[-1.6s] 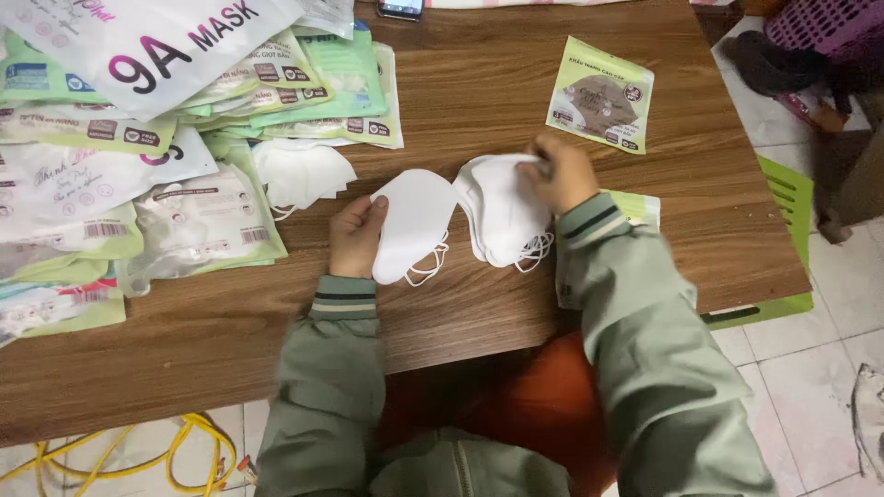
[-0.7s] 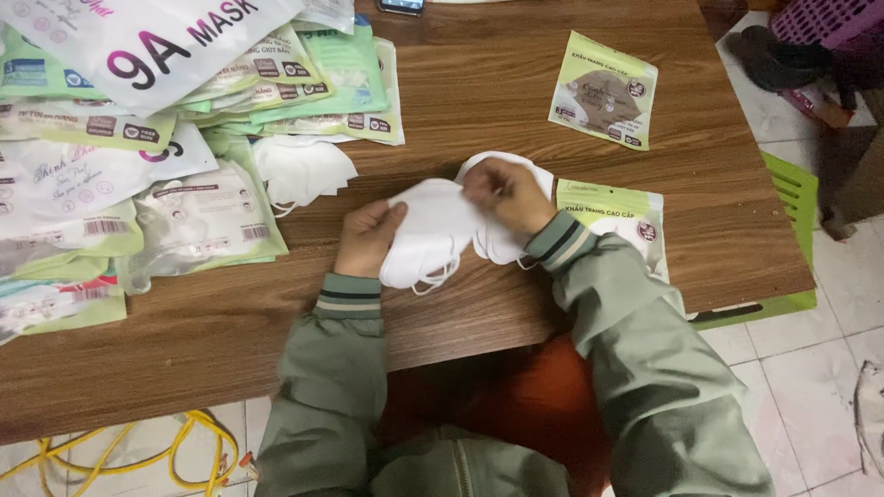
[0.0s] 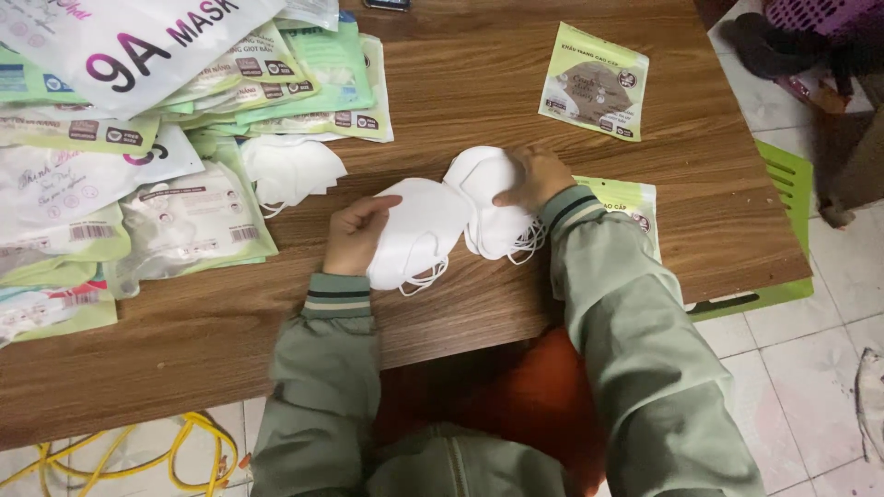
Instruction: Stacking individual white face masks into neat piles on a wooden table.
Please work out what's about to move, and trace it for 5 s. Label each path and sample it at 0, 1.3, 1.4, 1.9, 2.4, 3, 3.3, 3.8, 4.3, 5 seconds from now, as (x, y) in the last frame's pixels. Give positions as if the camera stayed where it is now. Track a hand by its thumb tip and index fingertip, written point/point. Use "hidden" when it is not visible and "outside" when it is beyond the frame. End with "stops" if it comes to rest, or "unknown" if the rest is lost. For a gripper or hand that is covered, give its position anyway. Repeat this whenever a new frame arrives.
white face mask: (493, 200) (490, 198) (466, 227) (420, 234) (418, 234) (416, 229) (415, 229) hidden hidden hidden
white face mask: hidden hidden hidden (481, 202) (493, 203) (494, 213) (507, 198) (437, 235) (426, 236) (415, 229)
left hand: (387, 209)/(398, 197) (386, 207)/(393, 194) (391, 199)/(396, 194) (397, 202)/(402, 206) (387, 204)/(389, 209) (385, 202)/(386, 204) (384, 198)/(384, 204) (408, 209)/(407, 215) (399, 205)/(398, 209) (383, 199)/(380, 205)
right hand: (490, 197)/(508, 155) (506, 158)/(511, 146) (477, 180)/(481, 168) (462, 181)/(472, 172) (490, 194)/(506, 152) (500, 185)/(503, 165) (515, 169)/(518, 163) (445, 206)/(448, 200) (486, 190)/(491, 156) (505, 182)/(511, 166)

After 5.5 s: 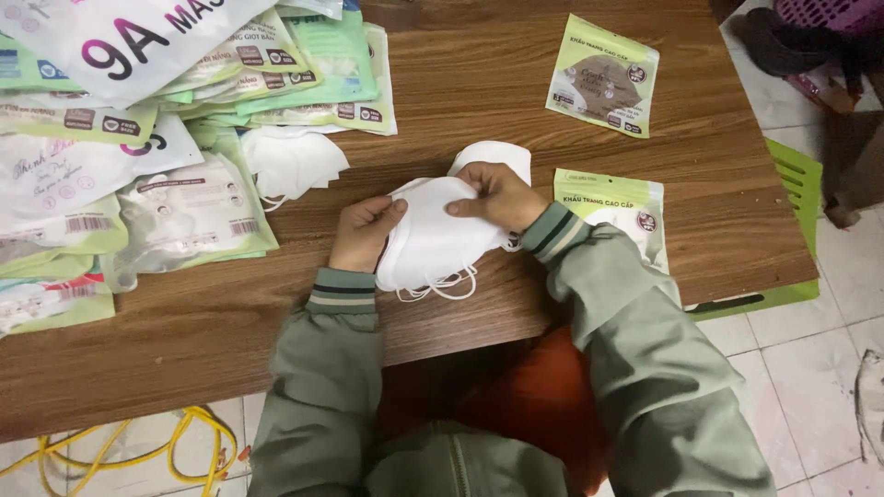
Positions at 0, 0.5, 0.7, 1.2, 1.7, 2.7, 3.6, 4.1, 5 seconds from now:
stack of white face masks: (414, 235) (419, 233) (420, 229) (413, 224) (415, 225) (402, 220) (417, 233) stops
white face mask: (441, 229) (425, 230) (424, 226) (415, 221) (416, 223) (401, 217) hidden hidden hidden
white face mask: (493, 177) (493, 177) (493, 177) (493, 177) (490, 193) (473, 156) (422, 230) (427, 226) (435, 223)
white face mask: hidden hidden hidden hidden hidden hidden (489, 197) (489, 197) (520, 144)
left hand: (403, 203)/(401, 209) (398, 200)/(398, 203) (393, 196)/(393, 199) (378, 193)/(380, 198) (392, 204)/(395, 191) (383, 188)/(384, 183) (397, 196)/(393, 200) stops
right hand: (447, 210)/(452, 193) (458, 193)/(461, 173) (485, 197)/(501, 141) (489, 197)/(512, 130) (500, 155)/(508, 151) (539, 123)/(535, 117) (478, 197)/(504, 138) (492, 191)/(514, 150) (557, 123)/(561, 120)

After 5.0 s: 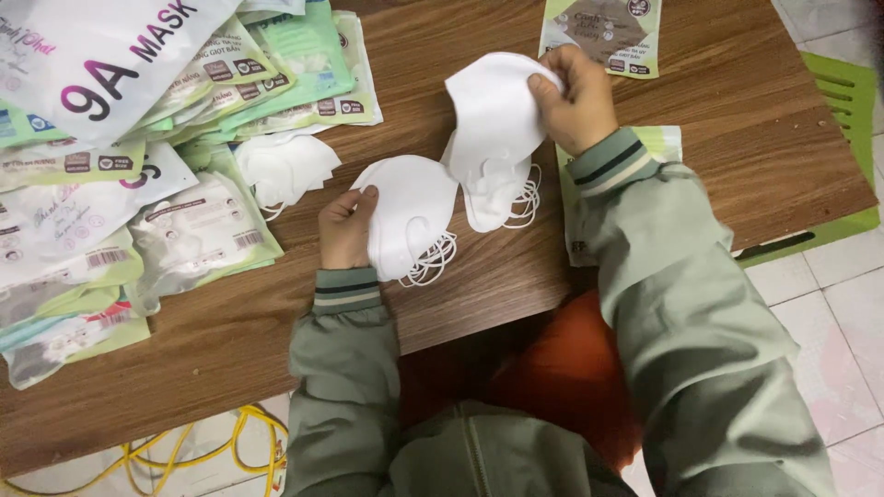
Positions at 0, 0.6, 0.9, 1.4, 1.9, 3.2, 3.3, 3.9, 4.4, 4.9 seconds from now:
stack of white face masks: (409, 215) (417, 219) (425, 218) (425, 217) (427, 213) (413, 219) stops
white face mask: (497, 113) (431, 209) (429, 214) (427, 216) (427, 212) hidden hidden hidden hidden hidden
white face mask: hidden (497, 165) (497, 165) (497, 165) (511, 145) (370, 212) (378, 211) (420, 210) (422, 216) (418, 218)
white face mask: hidden hidden hidden hidden hidden (489, 171) (489, 171) (493, 179) (492, 173) (487, 123)
left hand: (374, 188)/(380, 196) (384, 185)/(393, 191) (389, 188)/(396, 192) (391, 188)/(396, 194) (389, 191)/(385, 185) (343, 189)/(353, 187) (349, 189)/(357, 186) (388, 204)/(372, 172) (399, 209)/(399, 187) (396, 196)/(400, 184)
right hand: (533, 83)/(537, 79) (452, 162)/(451, 157) (452, 162)/(451, 155) (494, 161)/(513, 108) (530, 108)/(525, 95) (487, 160)/(501, 108) (484, 168)/(501, 105) (486, 173)/(507, 126) (506, 142)/(513, 124) (517, 90)/(514, 88)

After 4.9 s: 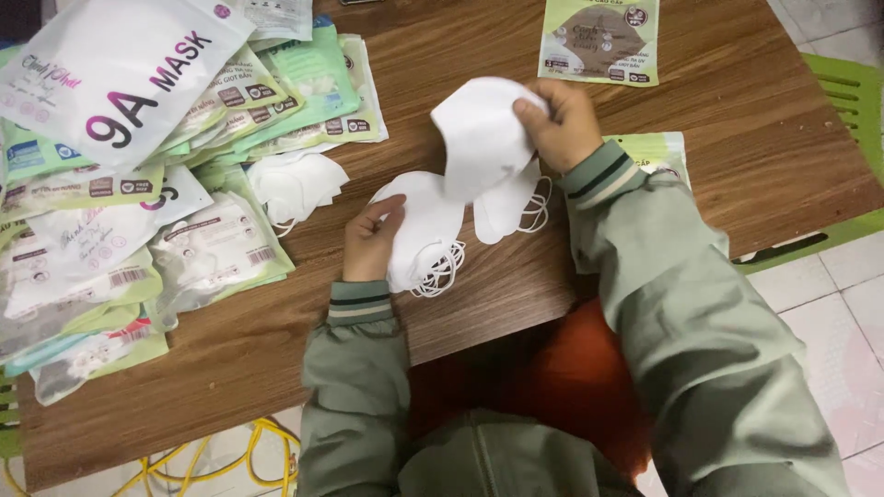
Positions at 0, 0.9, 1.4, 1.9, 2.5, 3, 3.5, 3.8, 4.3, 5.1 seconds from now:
stack of white face masks: (421, 231) (429, 231) (428, 230) (425, 231) (425, 231) (426, 231) (441, 228) (441, 228) (422, 227) (426, 230)
white face mask: (485, 135) (432, 229) (430, 229) (425, 228) hidden hidden hidden hidden hidden hidden
white face mask: hidden (497, 185) (501, 185) (499, 153) (431, 224) (430, 226) (383, 216) (389, 214) (421, 224) hidden
white face mask: hidden hidden hidden (512, 184) (512, 184) (512, 184) (512, 184) (508, 187) hidden (327, 205)
left hand: (400, 209)/(403, 197) (396, 201)/(403, 206) (393, 202)/(400, 206) (395, 203)/(400, 215) (397, 205)/(399, 210) (395, 204)/(392, 198) (345, 206)/(346, 198) (350, 200)/(352, 184) (380, 197)/(388, 188) (310, 198)/(322, 189)
right hand: (513, 104)/(510, 101) (493, 172)/(511, 112) (504, 160)/(506, 144) (504, 139)/(509, 104) (425, 202)/(434, 170) (433, 195)/(435, 185) (505, 165)/(522, 123) (503, 166)/(512, 142) (496, 136)/(506, 116) (434, 182)/(443, 155)

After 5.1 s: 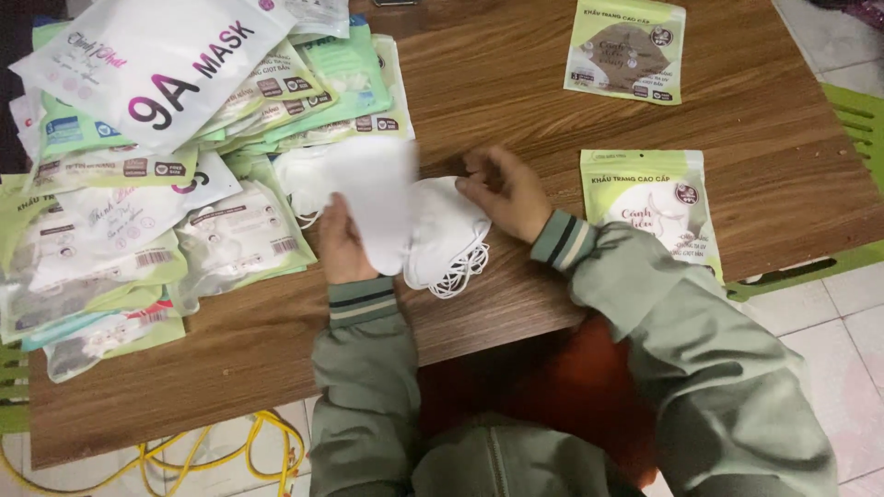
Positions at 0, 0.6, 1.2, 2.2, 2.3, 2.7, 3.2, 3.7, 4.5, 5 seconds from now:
stack of white face masks: (446, 232) (490, 181) (502, 178) stops
white face mask: (374, 197) (397, 202) (439, 220) hidden hidden hidden hidden hidden hidden hidden
white face mask: hidden hidden (506, 179) (462, 216) (454, 217) (445, 224) (442, 236) (444, 228) (420, 215) hidden
white face mask: hidden hidden hidden hidden hidden hidden (510, 169) (510, 169) (504, 182) (454, 213)
left hand: (336, 193)/(345, 186) (360, 193)/(365, 185) (400, 201)/(408, 202) (415, 200)/(422, 196) (414, 200)/(422, 196) (413, 200)/(424, 200) (435, 220)/(432, 204) (427, 219)/(428, 202) (404, 205)/(402, 191) (410, 200)/(411, 196)
right hand: (457, 186)/(467, 160) (467, 240)/(472, 211) (501, 180)/(525, 127) (473, 185)/(476, 179) (469, 184)/(472, 178) (458, 195)/(465, 191) (452, 214)/(449, 173) (476, 164)/(472, 151) (515, 161)/(529, 137) (471, 184)/(471, 172)

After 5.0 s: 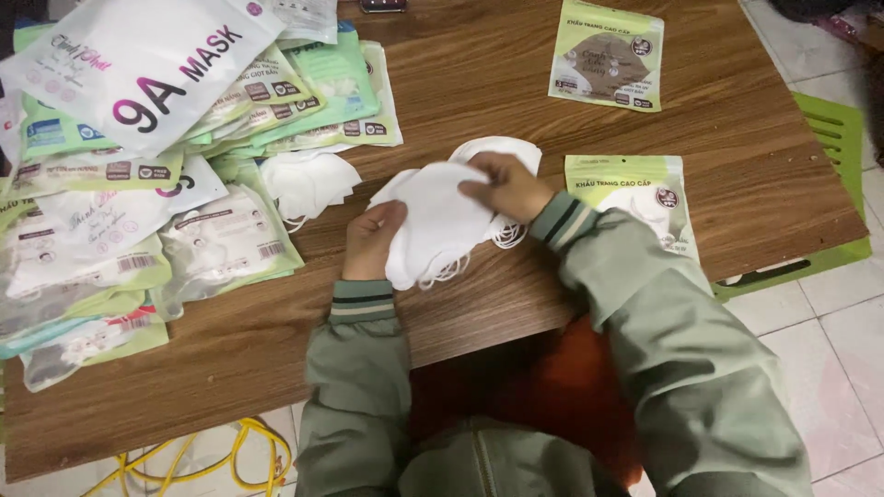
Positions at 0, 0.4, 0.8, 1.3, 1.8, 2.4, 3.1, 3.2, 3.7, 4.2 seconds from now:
white face mask: (442, 218) (416, 223) (410, 219) (406, 218) (406, 219) hidden hidden hidden hidden hidden
white face mask: hidden (492, 192) (492, 192) (492, 192) (492, 193) (441, 217) (425, 228) (423, 227) (413, 225) (411, 226)
left hand: (398, 205)/(399, 201) (388, 202)/(391, 200) (382, 199)/(385, 198) (371, 196)/(381, 201) (372, 197)/(380, 205) (395, 204)/(403, 205) (398, 205)/(404, 200) (393, 201)/(399, 198) (388, 210)/(386, 194) (389, 209)/(386, 198)
right hand: (459, 190)/(459, 177) (493, 173)/(516, 131) (494, 182)/(514, 137) (490, 179)/(510, 146) (504, 170)/(511, 147) (463, 177)/(468, 171) (441, 212)/(441, 173) (448, 200)/(449, 164) (490, 178)/(510, 143) (504, 158)/(515, 148)

